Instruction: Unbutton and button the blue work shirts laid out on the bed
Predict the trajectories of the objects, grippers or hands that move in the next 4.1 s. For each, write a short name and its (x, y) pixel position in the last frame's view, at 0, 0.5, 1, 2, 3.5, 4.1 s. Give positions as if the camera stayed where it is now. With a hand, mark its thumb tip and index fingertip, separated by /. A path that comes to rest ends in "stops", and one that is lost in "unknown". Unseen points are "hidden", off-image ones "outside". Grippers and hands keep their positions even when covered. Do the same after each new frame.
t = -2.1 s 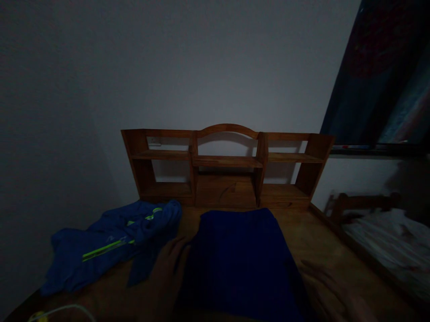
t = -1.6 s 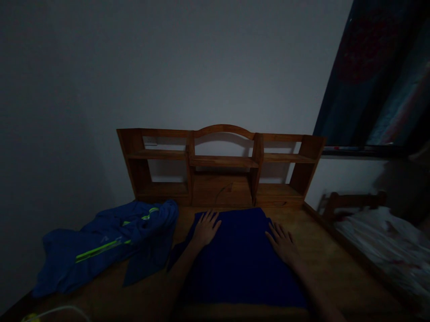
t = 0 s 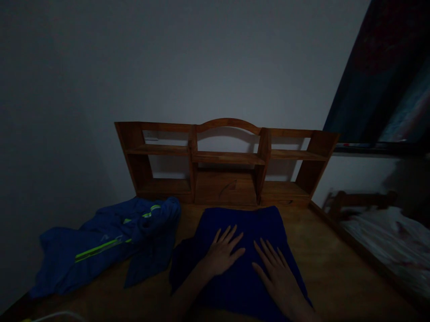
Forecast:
dark blue folded garment: (243, 259) (243, 259) (243, 259) (286, 261) (353, 260) (346, 255)
left hand: (242, 248)/(243, 231) (221, 295)/(227, 263) (184, 293)/(207, 270) (252, 164)/(262, 156) (301, 291)/(287, 262) (300, 286)/(299, 276)
right hand: (258, 265)/(257, 241) (275, 291)/(272, 261) (303, 316)/(280, 287) outside/(381, 292) (365, 230)/(361, 220) (336, 257)/(323, 244)

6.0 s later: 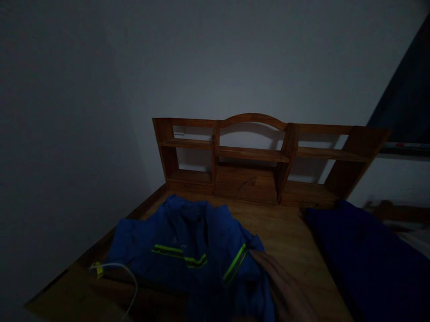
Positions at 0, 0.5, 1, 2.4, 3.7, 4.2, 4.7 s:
blue work shirt with neon stripes: (195, 255) (201, 258) (211, 223) (232, 228) (272, 165) (274, 182) (277, 201)

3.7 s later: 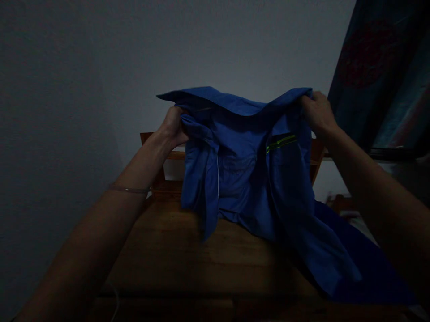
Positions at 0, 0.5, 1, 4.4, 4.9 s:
blue work shirt with neon stripes: (249, 165) (253, 177) (257, 190) hidden (243, 235)

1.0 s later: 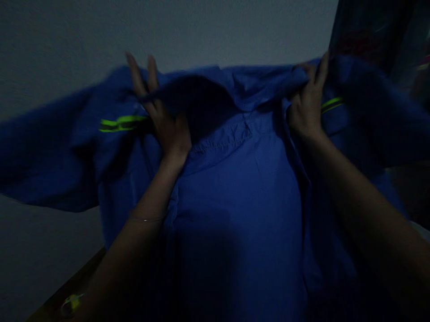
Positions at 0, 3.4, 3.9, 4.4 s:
blue work shirt with neon stripes: (239, 197) hidden (232, 237) (228, 239)

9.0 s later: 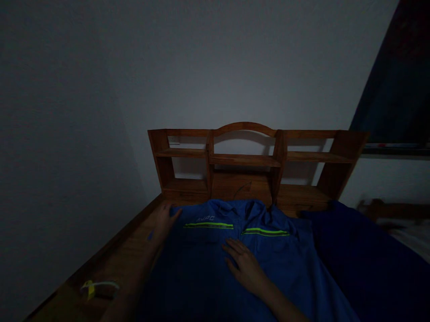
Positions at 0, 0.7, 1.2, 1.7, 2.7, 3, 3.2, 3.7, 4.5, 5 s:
blue work shirt with neon stripes: (228, 267) (232, 256) (234, 248) (237, 252) (239, 252) (238, 252) (238, 252) stops
left hand: (182, 209)/(178, 205) (222, 207)/(222, 203) (220, 205)/(222, 202) (225, 206)/(225, 203) unknown
right hand: (229, 259)/(223, 244) (238, 233)/(232, 224) (256, 211)/(252, 204) (270, 205)/(268, 204) (267, 207)/(263, 209) (267, 212)/(266, 214) (270, 210)/(267, 210) (275, 211)/(271, 204) (268, 205)/(268, 212) (269, 215)/(270, 219)

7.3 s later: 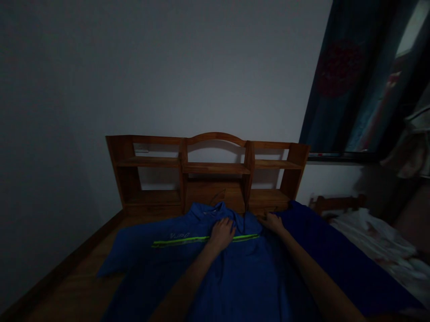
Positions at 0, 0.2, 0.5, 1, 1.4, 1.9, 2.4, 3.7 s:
blue work shirt with neon stripes: (212, 270) (210, 269) (213, 265) (208, 270) (206, 270) (206, 260) (208, 259) (212, 262)
left hand: (236, 228)/(234, 224) (239, 232)/(237, 221) (237, 227)/(235, 216) (209, 220)/(212, 221) (203, 234)/(205, 234) (208, 239)/(207, 235) (208, 235)/(205, 236) (211, 234)/(210, 235)
right hand: (260, 220)/(265, 218) (265, 214)/(267, 212) (292, 206)/(294, 203) (271, 216)/(269, 213) (217, 235)/(211, 236) (218, 236)/(212, 239) (220, 235)/(212, 235) (216, 231)/(214, 232)

